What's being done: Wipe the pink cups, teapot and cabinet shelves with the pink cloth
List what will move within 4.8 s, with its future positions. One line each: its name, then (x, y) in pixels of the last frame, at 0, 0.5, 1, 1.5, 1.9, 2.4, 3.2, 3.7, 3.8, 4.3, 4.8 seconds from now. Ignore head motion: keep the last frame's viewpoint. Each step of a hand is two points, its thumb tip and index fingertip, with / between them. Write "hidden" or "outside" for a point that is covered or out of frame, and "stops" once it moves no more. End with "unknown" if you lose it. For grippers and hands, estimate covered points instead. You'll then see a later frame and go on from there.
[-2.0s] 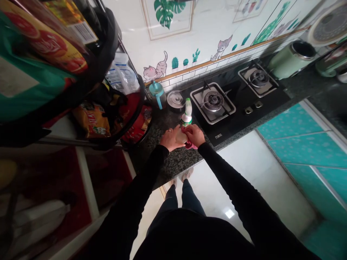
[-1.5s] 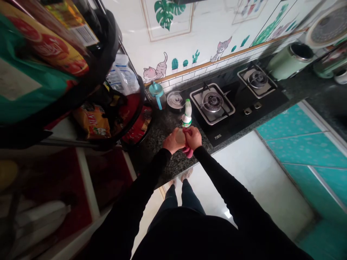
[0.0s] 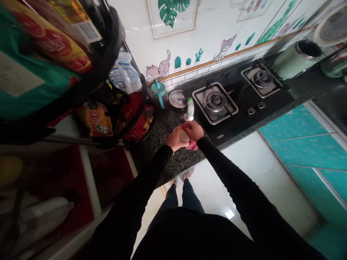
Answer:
pale pink cup: (183, 136) (183, 136) (182, 135) (180, 136) (176, 144) (180, 139) stops
pink cloth: (191, 143) (191, 144) (187, 136) (188, 148) (190, 148) (193, 145) (187, 151) (179, 142) (179, 144) (191, 150) (184, 138)
left hand: (187, 143)/(183, 127) (187, 144)/(183, 128) (186, 144)/(181, 128) (185, 143)/(175, 127) (183, 149)/(183, 135) (186, 145)/(174, 131) (185, 146)/(179, 132) (185, 145)/(178, 132) (184, 144)/(178, 132) (187, 147)/(174, 129) unknown
right hand: (185, 129)/(184, 129) (184, 130)/(182, 129) (183, 129)/(180, 128) (187, 140)/(185, 139) (190, 140)/(188, 140) (192, 135)/(191, 131) (179, 136)/(179, 136) (177, 139)/(177, 139) (177, 142)/(176, 142) (190, 140)/(190, 138) (181, 136)/(181, 136)

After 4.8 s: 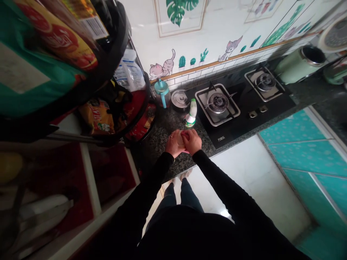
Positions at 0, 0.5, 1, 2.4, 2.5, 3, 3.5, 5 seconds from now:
pale pink cup: (182, 139) (181, 140) (182, 138) (181, 137) (182, 135) (182, 135) (180, 139) (165, 137)
pink cloth: (185, 139) (188, 148) (187, 147) (187, 151) (184, 144) (182, 146) (187, 149) (200, 138)
right hand: (183, 136)/(183, 136) (186, 135)/(185, 135) (187, 139)/(186, 139) (183, 137)/(182, 136) (183, 140)/(181, 139) (180, 143)/(179, 143) (184, 134)/(183, 134) (194, 144)/(198, 135)

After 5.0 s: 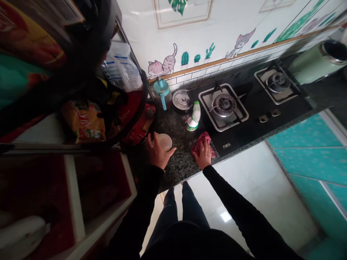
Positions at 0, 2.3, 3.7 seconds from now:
pale pink cup: (164, 143) (160, 149) (142, 156)
pink cloth: (203, 144) (172, 136) (156, 109)
left hand: (174, 148)/(156, 132) (178, 139)/(166, 126) (149, 158)/(130, 150)
right hand: (196, 150)/(200, 140) (170, 133)/(164, 130) (154, 119)/(152, 114)

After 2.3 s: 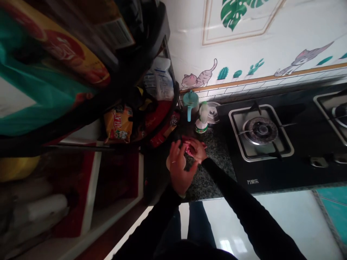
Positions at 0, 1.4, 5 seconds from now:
pale pink cup: (175, 162) (155, 162) (153, 163)
pink cloth: (190, 148) (181, 118) (194, 145)
left hand: (196, 159)/(187, 143) (163, 166)/(148, 154) unknown
right hand: (189, 145)/(184, 140) (176, 127)/(176, 121) (192, 153)/(191, 145)

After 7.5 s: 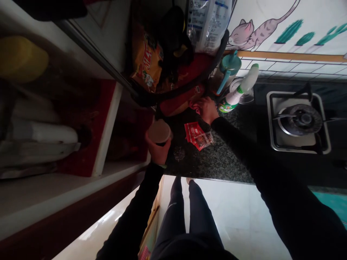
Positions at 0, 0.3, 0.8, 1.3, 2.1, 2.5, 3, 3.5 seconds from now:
pink cloth: (197, 107) (209, 116) (214, 123) (214, 122) (230, 128) (234, 118) (229, 117) (224, 116)
long red snack package: (182, 101) (182, 101) (185, 98) (188, 95) (184, 98) (184, 98) (180, 96) hidden
left hand: (170, 138)/(149, 129) (166, 144)/(137, 134) unknown
right hand: (198, 108)/(193, 106) (208, 119)/(204, 114) (211, 126)/(209, 120) (212, 125)/(209, 120) (231, 122)/(229, 119) (236, 113)/(233, 110) unknown

